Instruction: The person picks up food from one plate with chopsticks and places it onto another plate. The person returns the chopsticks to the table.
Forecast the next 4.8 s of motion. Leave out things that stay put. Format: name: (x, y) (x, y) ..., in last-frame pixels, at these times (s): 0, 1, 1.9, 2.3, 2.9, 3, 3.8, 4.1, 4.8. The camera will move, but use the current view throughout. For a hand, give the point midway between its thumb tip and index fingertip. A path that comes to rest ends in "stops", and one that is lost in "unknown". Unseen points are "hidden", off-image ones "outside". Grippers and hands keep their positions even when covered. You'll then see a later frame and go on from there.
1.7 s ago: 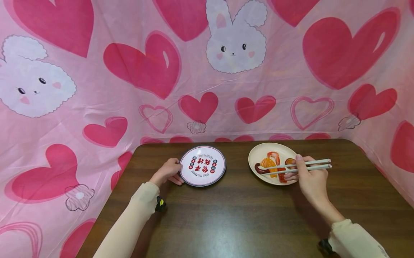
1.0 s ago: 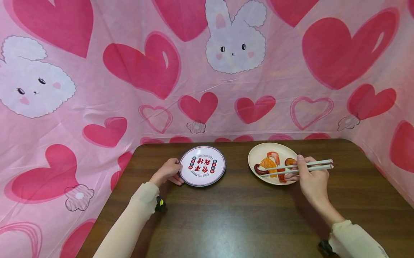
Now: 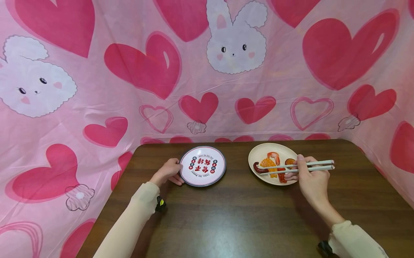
pair of white chopsticks: (297, 168) (297, 167) (294, 166) (290, 166) (286, 165) (286, 165) (274, 163) (270, 163) (257, 162)
dark red octopus tentacle: (259, 170) (258, 169) (253, 167) (250, 168) (247, 168) (245, 168) (237, 166) (234, 166) (223, 166)
right hand: (299, 160) (299, 160) (295, 158) (291, 158) (287, 157) (286, 157) (276, 155) (272, 155) (257, 154)

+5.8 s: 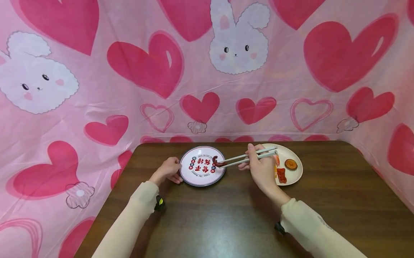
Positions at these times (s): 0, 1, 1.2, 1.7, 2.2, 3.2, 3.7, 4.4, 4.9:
pair of white chopsticks: (248, 158) (236, 159) (233, 159) (227, 160) (223, 160) (219, 160) (219, 161) (222, 161) (228, 160)
dark red octopus tentacle: (217, 164) (208, 168) (206, 168) (202, 169) (200, 170) (197, 169) stops
right hand: (248, 150) (234, 151) (231, 152) (225, 152) (222, 152) (218, 151) (219, 151) (220, 152) (226, 152)

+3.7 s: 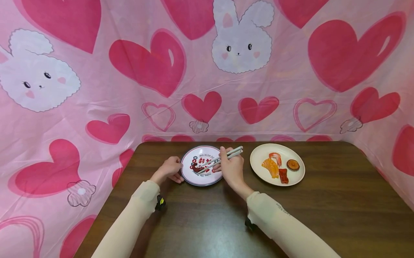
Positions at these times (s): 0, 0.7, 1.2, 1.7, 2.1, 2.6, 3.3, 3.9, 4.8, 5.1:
pair of white chopsticks: (221, 161) (224, 161) (230, 160) (235, 161) (238, 161) (241, 161) (244, 163) (244, 164) (251, 167) (256, 168)
right hand: (220, 151) (221, 152) (228, 152) (232, 154) (234, 154) (239, 154) (242, 155) (242, 157) (251, 161) (255, 161)

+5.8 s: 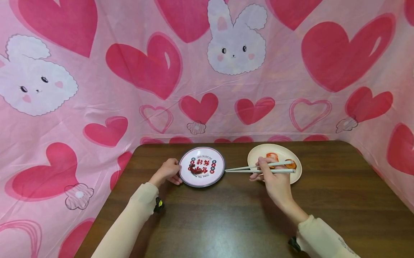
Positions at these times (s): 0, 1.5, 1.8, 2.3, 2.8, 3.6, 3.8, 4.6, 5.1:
pair of white chopsticks: (259, 168) (273, 171) (276, 172) (280, 173) (291, 174) (309, 177) (313, 178) (323, 179) (324, 179)
right hand: (258, 162) (272, 165) (276, 165) (280, 166) (290, 167) (309, 169) (313, 170) (321, 171) (322, 171)

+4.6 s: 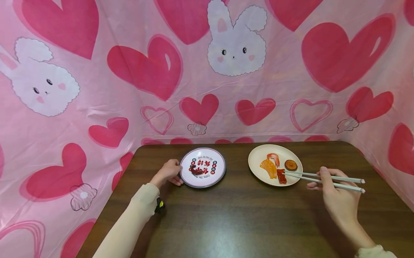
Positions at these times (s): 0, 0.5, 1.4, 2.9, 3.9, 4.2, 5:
pair of white chopsticks: (323, 180) (324, 180) (321, 180) (319, 180) (319, 181) (319, 180) (315, 178)

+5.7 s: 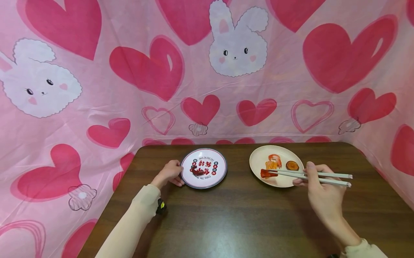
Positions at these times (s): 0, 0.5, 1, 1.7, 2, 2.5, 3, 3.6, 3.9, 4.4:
pair of white chopsticks: (309, 176) (304, 173) (298, 171) (290, 169) (286, 168) (280, 168) (273, 167) (267, 166) (263, 165) (258, 163)
red-brown piece of meat: (268, 173) (264, 171) (258, 169) (252, 169) (250, 169) (245, 169) (240, 170) (236, 170) (232, 169) (228, 169)
right hand: (308, 168) (303, 166) (296, 163) (288, 162) (285, 163) (277, 161) (270, 161) (265, 161) (261, 160) (255, 157)

